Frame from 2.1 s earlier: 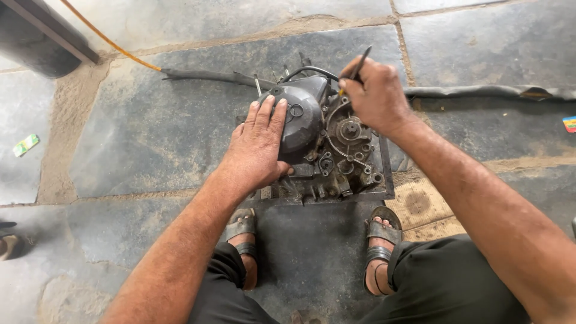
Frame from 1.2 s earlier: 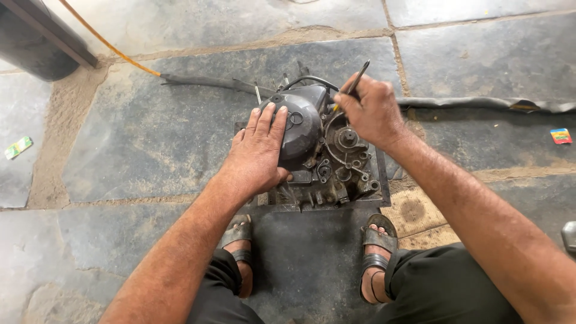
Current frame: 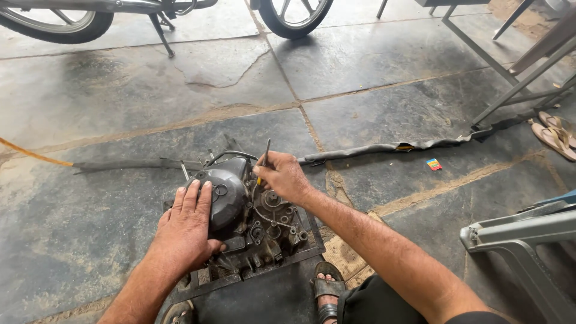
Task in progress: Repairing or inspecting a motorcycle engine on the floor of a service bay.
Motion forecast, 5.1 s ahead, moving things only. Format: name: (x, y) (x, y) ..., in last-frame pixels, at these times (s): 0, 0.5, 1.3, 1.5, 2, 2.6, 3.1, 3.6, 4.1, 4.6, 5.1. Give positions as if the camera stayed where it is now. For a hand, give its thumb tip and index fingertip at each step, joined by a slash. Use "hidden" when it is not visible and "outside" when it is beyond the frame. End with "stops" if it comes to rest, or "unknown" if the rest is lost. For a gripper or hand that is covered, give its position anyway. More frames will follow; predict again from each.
thin brush with yellow band: (262, 169) (263, 165) (259, 174) (268, 163) (279, 174) (307, 167) (309, 149) (308, 151) (310, 149) (305, 175) (309, 181)
left hand: (222, 250)/(205, 184) (223, 248)/(206, 183) (224, 246)/(208, 183) (224, 245)/(209, 184) (223, 245)/(209, 182) (229, 237)/(213, 171) (229, 236)/(214, 172) (230, 237)/(218, 172) (230, 239)/(219, 172) (231, 236)/(220, 172) (232, 233)/(219, 171)
right hand: (257, 169)/(258, 173) (256, 166)/(260, 171) (261, 175)/(260, 176) (267, 168)/(267, 171) (270, 165)/(281, 177) (297, 171)/(303, 178) (302, 145)/(302, 150) (302, 151)/(299, 153) (307, 145)/(303, 144) (300, 176)/(298, 175) (305, 184)/(303, 180)

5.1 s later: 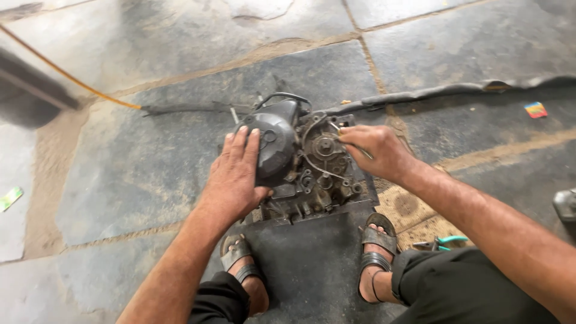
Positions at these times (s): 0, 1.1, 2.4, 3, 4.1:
thin brush with yellow band: (348, 140) (357, 130) (349, 130) (353, 113) (355, 121)
right hand: (344, 143)/(341, 138) (353, 135)/(350, 127) (343, 134)/(339, 129) (355, 116)/(349, 112) (349, 128)/(343, 127)

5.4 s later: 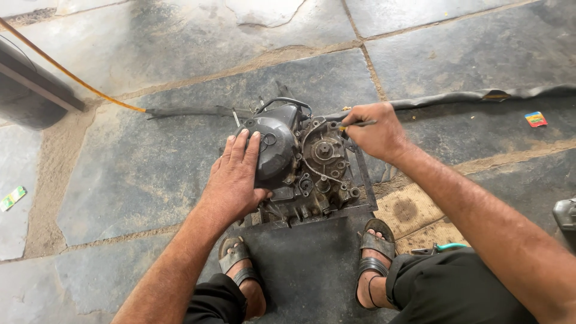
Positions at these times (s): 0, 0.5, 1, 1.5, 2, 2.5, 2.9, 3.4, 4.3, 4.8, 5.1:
thin brush with yellow band: (352, 126) (346, 134) (339, 138) (351, 129) (353, 116) (352, 110) (363, 112) (358, 109) (323, 140) (349, 115) (348, 111)
right hand: (354, 121)/(349, 128) (346, 129)/(342, 134) (339, 130)/(337, 134) (348, 127)/(349, 127) (350, 116)/(353, 118) (347, 107)/(345, 109) (351, 109)/(353, 115) (348, 106)/(350, 112) (323, 133)/(329, 147) (340, 115)/(341, 120) (343, 109)/(345, 117)

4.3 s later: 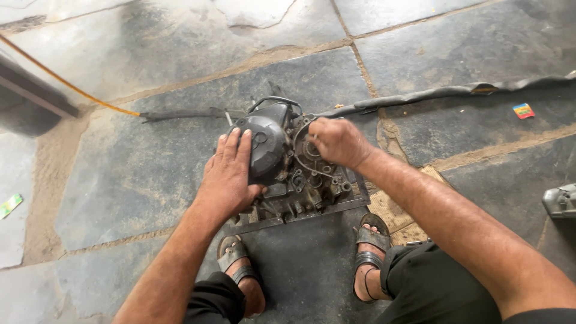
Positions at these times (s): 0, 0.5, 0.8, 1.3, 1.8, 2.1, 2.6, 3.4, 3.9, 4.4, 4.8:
thin brush with yellow band: (315, 137) (339, 112) (338, 108) (343, 108) (343, 111) (343, 117) (340, 133) (327, 155) (335, 161) (352, 140) (335, 150)
right hand: (314, 130)/(321, 144) (330, 111)/(331, 117) (333, 106)/(335, 114) (336, 105)/(336, 111) (335, 108)/(336, 115) (336, 116)/(340, 126) (329, 143)/(333, 145) (326, 163)/(323, 157) (334, 167)/(330, 161) (346, 144)/(343, 145) (335, 156)/(330, 151)

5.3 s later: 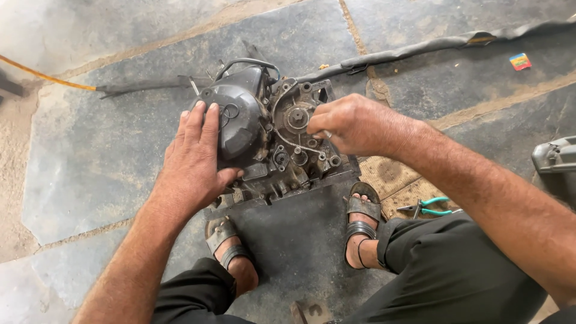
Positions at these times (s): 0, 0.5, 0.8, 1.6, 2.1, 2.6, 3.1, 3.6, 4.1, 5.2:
thin brush with yellow band: (322, 131) (331, 126) (346, 91) (323, 120) (324, 121) (328, 92) (336, 132) (339, 89) (351, 97) (330, 113)
right hand: (325, 130)/(311, 136) (328, 119)/(324, 125) (334, 100)/(332, 98) (316, 125)/(321, 126) (325, 129)/(321, 132) (319, 108)/(332, 115) (326, 128)/(329, 132) (323, 94)/(332, 105) (331, 100)/(338, 108) (316, 123)/(309, 117)

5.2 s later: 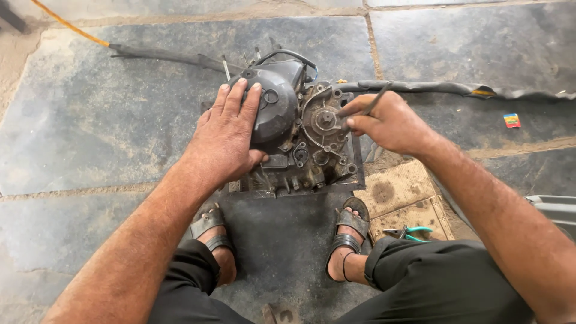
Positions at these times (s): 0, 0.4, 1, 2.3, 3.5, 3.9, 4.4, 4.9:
thin brush with yellow band: (364, 112) (371, 114) (370, 102) (365, 112) (364, 105) (366, 108) (370, 120) (357, 148)
right hand: (349, 118)/(342, 112) (356, 124)/(354, 121) (347, 109)/(366, 122) (359, 106)/(355, 116) (351, 110)/(347, 118) (348, 114)/(345, 122) (353, 123)/(350, 124) (338, 152)/(332, 141)

